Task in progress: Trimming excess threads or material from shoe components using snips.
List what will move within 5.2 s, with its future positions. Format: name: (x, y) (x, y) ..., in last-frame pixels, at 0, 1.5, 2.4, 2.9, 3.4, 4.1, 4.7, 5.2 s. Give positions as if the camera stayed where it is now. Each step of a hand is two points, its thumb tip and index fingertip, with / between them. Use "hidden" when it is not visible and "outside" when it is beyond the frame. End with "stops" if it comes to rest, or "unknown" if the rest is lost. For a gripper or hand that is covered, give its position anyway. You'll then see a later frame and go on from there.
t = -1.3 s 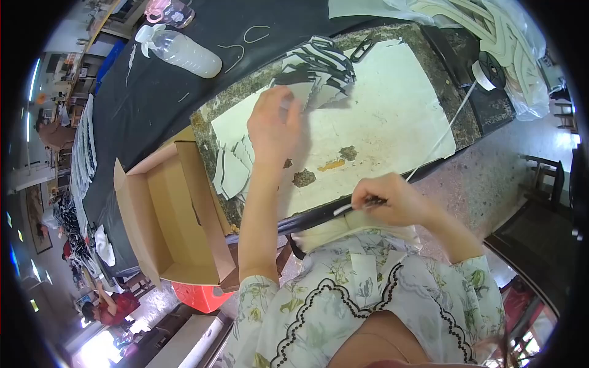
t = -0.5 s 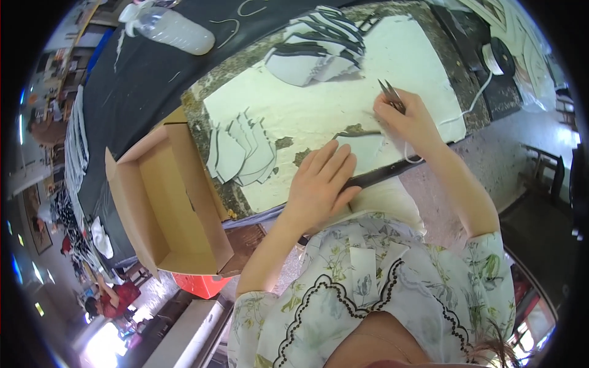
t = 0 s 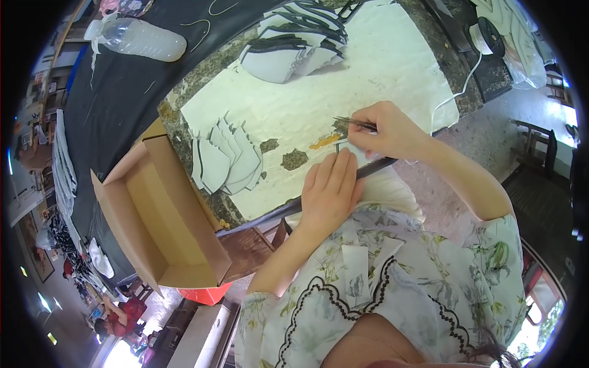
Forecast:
black thread snips: (357, 123) (364, 102) (396, 59) (384, 112) (405, 110) (364, 166) (370, 82) (345, 106)
thin white tape strip: (448, 100) (456, 95) (467, 87) (456, 104) (456, 104) (448, 90) (446, 85) (429, 77)
gray black-edged shoe piece: (353, 156) (367, 141) (370, 138) (370, 136) (283, 160) (205, 152) stops
gray black-edged shoe piece: hidden hidden hidden hidden hidden (289, 81) (339, 129) (339, 139)
left hand: (358, 180)/(353, 155) (357, 162)/(357, 131) (363, 150)/(364, 109) (358, 149)/(356, 124) (289, 188)/(265, 152) (287, 85)/(263, 86) (345, 162)/(336, 139) (347, 163)/(342, 141)
right hand: (354, 135)/(361, 140) (368, 116)/(374, 114) (388, 80)/(393, 69) (382, 113)/(394, 109) (390, 115)/(405, 93) (364, 161)/(361, 153) (350, 101)/(350, 103) (336, 123)/(346, 131)

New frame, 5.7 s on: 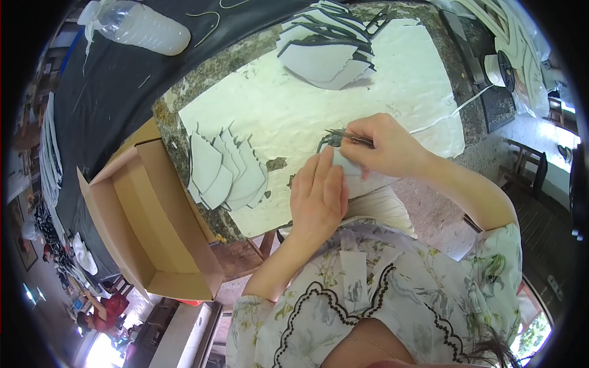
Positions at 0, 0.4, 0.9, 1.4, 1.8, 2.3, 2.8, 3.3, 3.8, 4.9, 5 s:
black thread snips: (352, 137) (365, 133) (364, 135) (375, 117) (390, 111) (389, 111) (448, 116) (386, 126) (397, 175) (386, 157) (384, 151)
thin white tape strip: (446, 117) (456, 118) (463, 121) (473, 117) (478, 109) (474, 105) (469, 107) stops
gray black-edged shoe piece: (346, 163) (358, 162) (366, 165) (371, 159) (371, 155) (369, 152) (365, 151) (363, 150) (357, 147) (362, 187) (362, 190)
left hand: (337, 179)/(336, 164) (340, 178)/(342, 147) (348, 182)/(352, 149) (352, 181)/(359, 144) (353, 182)/(371, 136) (355, 176)/(369, 131) (352, 182)/(361, 145) (343, 185)/(357, 149) (354, 170)/(351, 152) (351, 184)/(347, 185) (350, 186)/(347, 186)
right hand: (346, 150)/(353, 157) (364, 143)/(372, 146) (368, 139)/(373, 136) (378, 126)/(388, 128) (389, 127)/(399, 130) (390, 126)/(400, 129) (444, 128)/(444, 119) (377, 131)/(391, 131) (381, 175)/(383, 163) (393, 156)/(376, 162) (391, 152)/(375, 157)

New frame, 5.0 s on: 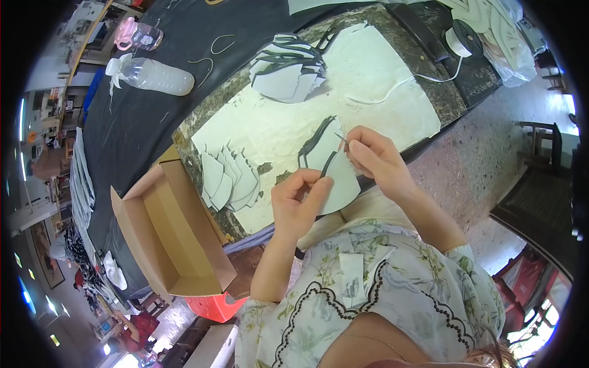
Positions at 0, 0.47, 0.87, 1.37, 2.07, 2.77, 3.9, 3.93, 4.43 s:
black thread snips: (347, 143) (377, 96) (360, 138) (340, 151) (330, 132) (325, 142) (333, 133) (334, 133) (335, 119)
thin white tape strip: (405, 80) (405, 80) (400, 85) (412, 104) (415, 111) (403, 104) (422, 98) (422, 98) (424, 82)
gray black-edged shoe piece: (339, 182) (213, 179) (203, 178) stops
gray black-edged shoe piece: (323, 147) (323, 147) (325, 149) (315, 154) (323, 159) (320, 161) (335, 155) (335, 154) (337, 149)
left hand: (326, 179)/(324, 180) (202, 191)/(186, 186) (322, 179)/(318, 162) (257, 142)/(252, 144) (329, 185)/(321, 167) (331, 188)/(323, 169) (334, 182)/(324, 153) (335, 181)/(325, 152) (343, 176)/(328, 145)
right hand: (352, 142)/(342, 150) (366, 104)/(372, 89) (356, 149)/(344, 148) (329, 171)/(328, 172) (324, 143)/(332, 147) (324, 152)/(333, 158) (337, 138)/(343, 136) (337, 138)/(343, 135) (340, 128)/(346, 124)

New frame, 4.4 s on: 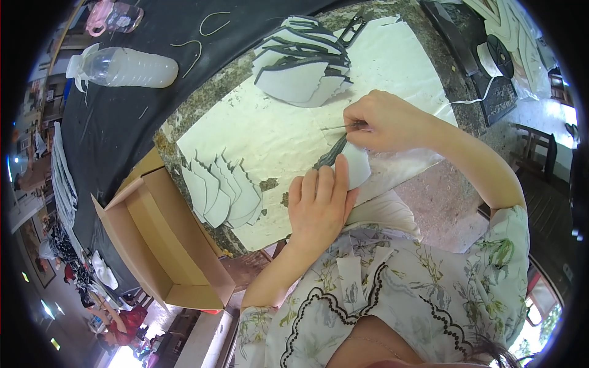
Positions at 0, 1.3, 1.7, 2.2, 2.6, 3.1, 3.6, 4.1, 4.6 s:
black thread snips: (351, 126) (408, 120) (368, 128) (375, 135) (390, 134) (397, 159) (374, 96) (343, 147) (346, 154)
thin white tape strip: (455, 103) (443, 103) (443, 103) (443, 103) (443, 103) (443, 103) (460, 96) (443, 119) (441, 122)
gray black-edged shoe piece: (353, 166) (352, 157) (353, 158) (352, 158) (351, 156) (208, 195) stops
gray black-edged shoe piece: hidden hidden hidden hidden hidden (349, 161) (352, 157) (349, 172) (343, 178)
left hand: (353, 189)/(342, 157) (353, 178)/(342, 154) (350, 178)/(341, 159) (351, 185)/(342, 158) (347, 179)/(341, 158) (213, 216)/(197, 209) (354, 199)/(352, 177) (350, 202)/(349, 188) (345, 197)/(338, 182)
right hand: (356, 138)/(362, 133) (407, 128)/(413, 116) (367, 132)/(377, 128) (370, 133)/(377, 131) (382, 133)/(389, 132) (388, 154)/(379, 144) (374, 110)/(376, 99) (339, 158)/(350, 160) (344, 163)/(356, 171)

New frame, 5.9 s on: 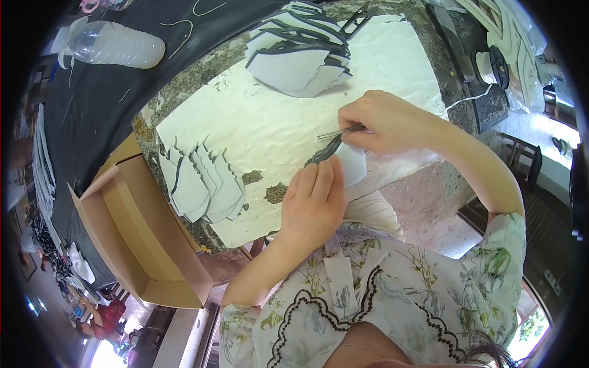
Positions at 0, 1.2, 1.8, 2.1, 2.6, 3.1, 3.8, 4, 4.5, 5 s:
black thread snips: (345, 132) (350, 111) (366, 123) (400, 138) (359, 200) (445, 152) (335, 141) (347, 143) (350, 152) (351, 137)
thin white tape strip: (455, 105) (456, 97) (438, 102) (438, 102) (438, 102) (449, 113) (454, 128) (450, 134) (451, 136) (458, 127)
gray black-edged shoe piece: (350, 165) (357, 159) (355, 155) (351, 159) (347, 156) (194, 181) (189, 186) stops
gray black-edged shoe piece: hidden hidden hidden hidden hidden (345, 155) (342, 167) (345, 168) (341, 170) (349, 166)
left hand: (334, 190)/(338, 156) (343, 181)/(347, 137) (340, 179)/(341, 144) (340, 182)/(337, 151) (329, 174)/(330, 155) (216, 203)/(194, 189) (344, 203)/(346, 184) (341, 202)/(346, 185) (338, 196)/(331, 177) (335, 187)/(332, 162)
right hand: (352, 137)/(359, 133) (366, 120)/(373, 113) (369, 128)/(379, 127) (381, 136)/(389, 132) (358, 191)/(353, 179) (438, 150)/(427, 130) (331, 162)/(333, 162) (340, 156)/(346, 157) (341, 162)/(350, 166) (352, 147)/(358, 142)

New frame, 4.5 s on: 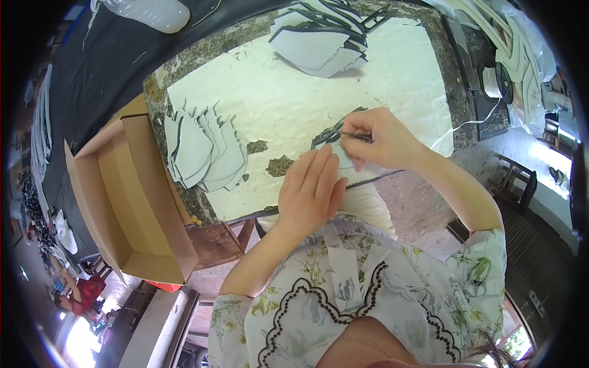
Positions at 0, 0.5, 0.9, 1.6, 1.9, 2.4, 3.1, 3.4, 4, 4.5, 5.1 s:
black thread snips: (355, 136) (357, 123) (353, 122) (358, 100) (365, 92) (361, 100) (375, 107) (402, 163) (445, 112) (379, 94) (340, 125)
thin white tape strip: (453, 130) (460, 123) (465, 120) (472, 113) (473, 108) (475, 111) (459, 119) (459, 119) (459, 119) (477, 106) (443, 116)
gray black-edged shoe piece: (343, 155) (352, 151) (353, 150) (356, 144) (359, 143) (361, 142) (362, 139) (351, 133) (205, 141) (197, 149) (197, 149)
gray black-edged shoe piece: hidden hidden hidden hidden hidden hidden hidden hidden (349, 139) (343, 138) (334, 152)
left hand: (338, 179)/(334, 158) (336, 170)/(337, 144) (337, 168)/(339, 141) (340, 161)/(348, 127) (343, 159)/(354, 122) (346, 156)/(358, 117) (346, 154)/(356, 119) (344, 154)/(344, 143) (228, 180)/(210, 162) (332, 186)/(335, 165) (333, 185)/(334, 164)
right hand: (346, 145)/(354, 150) (357, 132)/(363, 129) (356, 129)/(362, 127) (364, 115)/(373, 118) (369, 106)/(377, 110) (370, 107)/(375, 100) (377, 109)/(389, 111) (378, 154)/(384, 136) (420, 110)/(420, 85) (359, 104)/(360, 105) (337, 140)/(344, 142)

